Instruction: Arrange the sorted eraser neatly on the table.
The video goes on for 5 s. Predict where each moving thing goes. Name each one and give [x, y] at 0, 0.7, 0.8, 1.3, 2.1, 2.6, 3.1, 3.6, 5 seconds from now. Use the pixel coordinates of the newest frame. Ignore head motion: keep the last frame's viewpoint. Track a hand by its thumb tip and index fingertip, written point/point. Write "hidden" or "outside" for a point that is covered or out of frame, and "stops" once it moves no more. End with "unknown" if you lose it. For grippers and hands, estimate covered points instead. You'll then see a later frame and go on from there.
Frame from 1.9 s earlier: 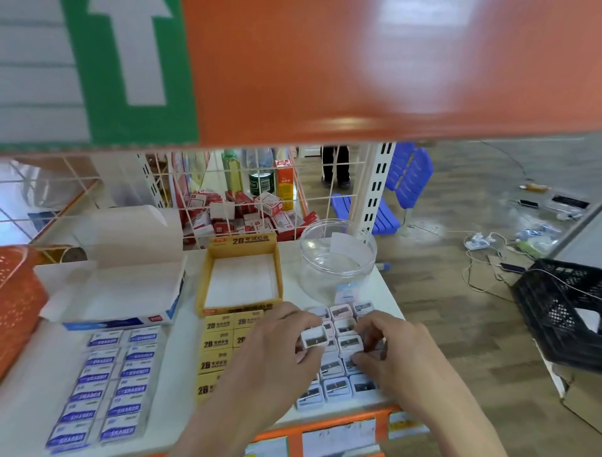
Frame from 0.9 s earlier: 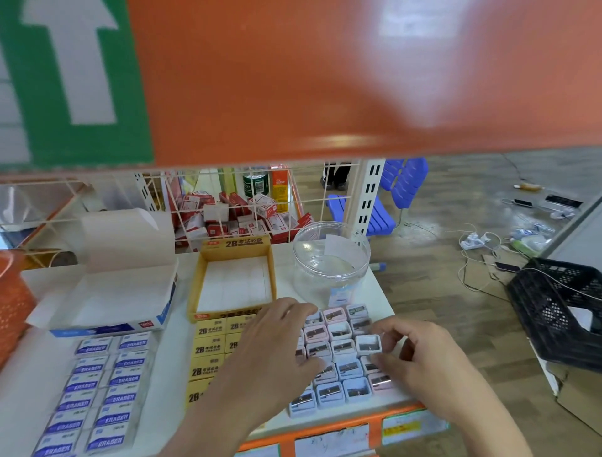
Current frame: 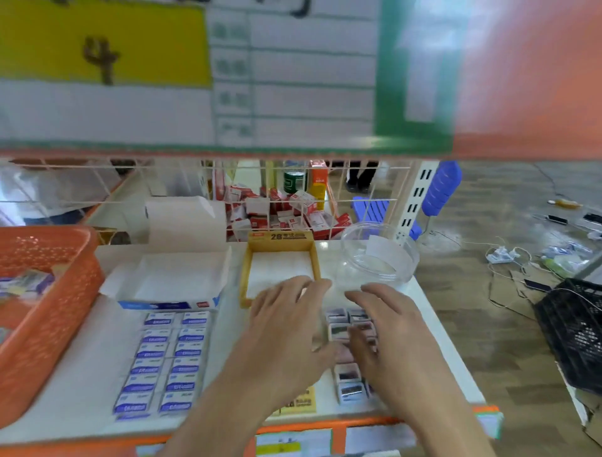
blue pencil sharpener: hidden outside outside outside [68, 338] [290, 366] [362, 382] [364, 381] [288, 395]
pink pencil sharpener: hidden outside outside [1, 369] [138, 329] [327, 339] [386, 382] [395, 384] [308, 393]
left hand: [346, 328]/[335, 259] outside outside outside [133, 346]/[140, 324] [309, 361]/[320, 331] [363, 368]/[365, 345] [358, 362]/[359, 343] [70, 337]/[54, 281]
right hand: [354, 347]/[345, 300] outside outside outside [168, 319]/[178, 334] [339, 330]/[344, 348] [374, 349]/[391, 377] [379, 384]/[382, 378] [99, 312]/[102, 259]

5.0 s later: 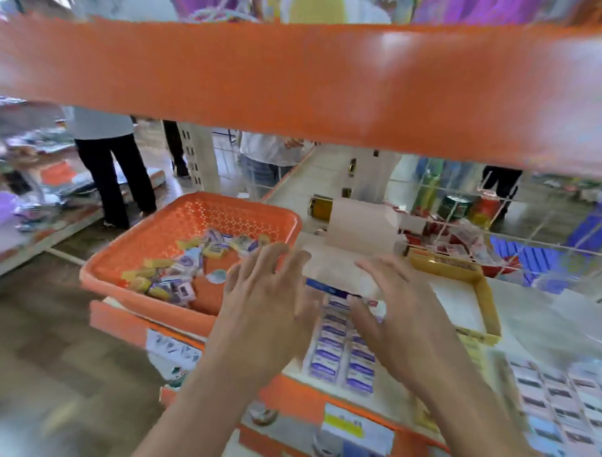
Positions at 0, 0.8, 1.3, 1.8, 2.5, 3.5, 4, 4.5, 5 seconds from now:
yellow 2B eraser: hidden hidden [187, 280] [199, 245] [383, 286] [435, 394] [442, 417] [438, 417] [446, 417]
blue pencil sharpener: hidden hidden hidden [147, 221] [434, 305] [543, 378] [540, 403] [572, 432] [593, 444]
left hand: [312, 297]/[308, 251] [177, 291]/[166, 289] [189, 263]/[180, 269] [188, 226]/[208, 226] [392, 293]/[394, 283] [454, 412]/[493, 396] [461, 400]/[438, 403] [465, 432]/[453, 410] [489, 418]/[485, 394]
right hand: [345, 285]/[346, 244] [215, 311]/[218, 314] [209, 312]/[200, 317] [223, 258]/[217, 233] [436, 324]/[429, 301] [486, 383]/[482, 356] [479, 396]/[475, 367] [498, 412]/[494, 386] [513, 425]/[511, 407]

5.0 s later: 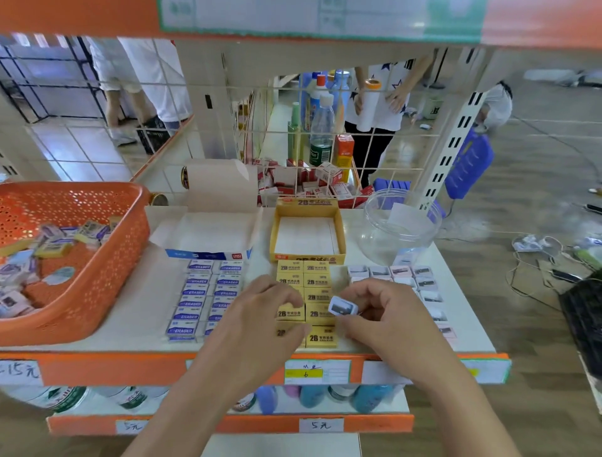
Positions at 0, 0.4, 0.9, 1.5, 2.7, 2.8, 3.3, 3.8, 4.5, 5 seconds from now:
blue pencil sharpener: [342, 307] [401, 311] [421, 314] [415, 312] hidden hidden hidden [414, 311] stops
pink pencil sharpener: hidden hidden hidden hidden hidden hidden [20, 281] [103, 225] [352, 285] [391, 310]
pink pencil sharpener: hidden hidden hidden hidden hidden hidden [7, 291] [165, 237] [392, 289] [437, 310]
left hand: [316, 319]/[312, 301] [399, 312]/[406, 299] [411, 307]/[406, 267] [405, 311]/[402, 263] outside outside [26, 280]/[28, 279] [113, 227]/[125, 205] [357, 281]/[351, 287] [396, 298]/[399, 308]
right hand: [339, 318]/[334, 305] [393, 323]/[393, 309] [422, 314]/[422, 310] [419, 317]/[437, 319] [15, 278]/[26, 267] [30, 305]/[42, 297] [2, 282]/[18, 278] [161, 242]/[153, 226] [388, 293]/[393, 298] [432, 315]/[444, 318]

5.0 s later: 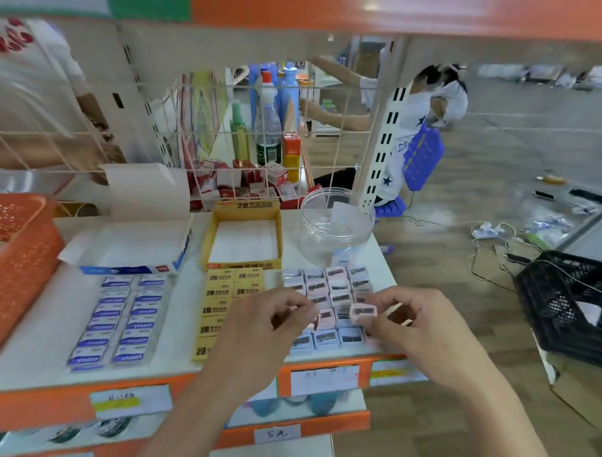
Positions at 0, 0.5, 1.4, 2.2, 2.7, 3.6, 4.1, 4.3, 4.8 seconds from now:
pink pencil sharpener: [311, 318] [307, 332] [305, 344] [297, 338] hidden hidden hidden hidden hidden
left hand: [317, 306]/[319, 316] [305, 322]/[310, 323] [293, 316]/[297, 316] [289, 314]/[295, 310] [101, 278]/[111, 253] outside outside outside outside
right hand: [357, 319]/[369, 321] [373, 320]/[376, 319] [352, 330]/[361, 325] [294, 343]/[319, 338] [135, 269]/[140, 225] outside outside outside outside

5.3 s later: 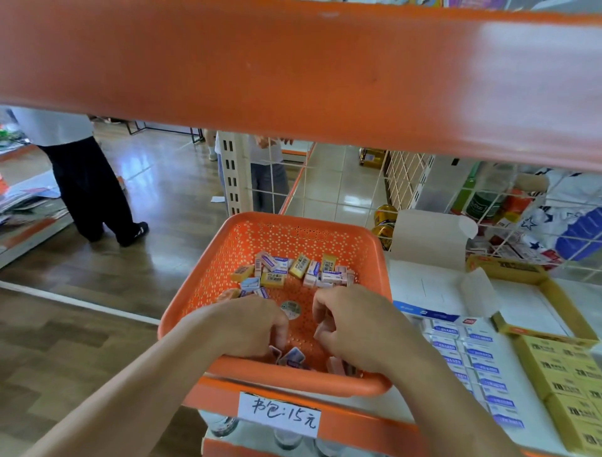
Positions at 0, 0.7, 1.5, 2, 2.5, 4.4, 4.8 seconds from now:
pink pencil sharpener: [274, 352] [407, 303] outside outside outside hidden hidden
white pencil sharpener: [375, 308] [449, 305] outside outside outside hidden hidden
left hand: [269, 334]/[287, 343] [416, 325]/[425, 305] outside outside outside [298, 346]/[298, 335] [294, 267]/[305, 266]
right hand: [314, 322]/[310, 316] [434, 316]/[441, 300] outside outside outside [338, 355]/[336, 348] [319, 320]/[305, 316]

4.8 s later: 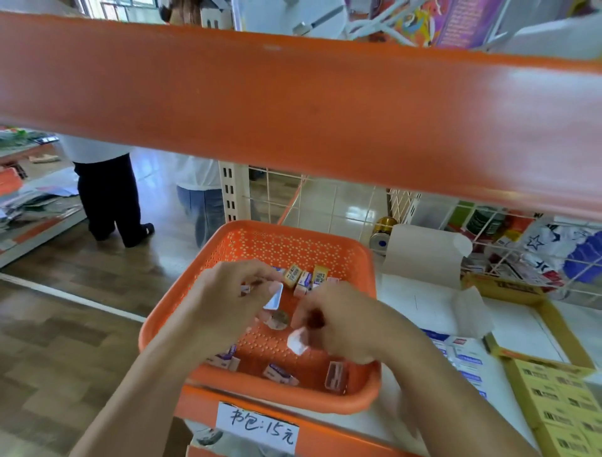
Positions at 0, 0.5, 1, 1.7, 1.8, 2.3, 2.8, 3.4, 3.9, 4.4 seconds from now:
blue pencil sharpener: [273, 296] [521, 339] outside outside outside outside outside outside outside outside
white pencil sharpener: [298, 341] [539, 364] outside outside outside outside outside stops
left hand: [278, 278]/[289, 278] [544, 373]/[534, 331] outside outside outside outside outside outside outside outside
right hand: [302, 333]/[288, 328] [534, 370]/[541, 359] outside outside outside outside outside outside outside outside

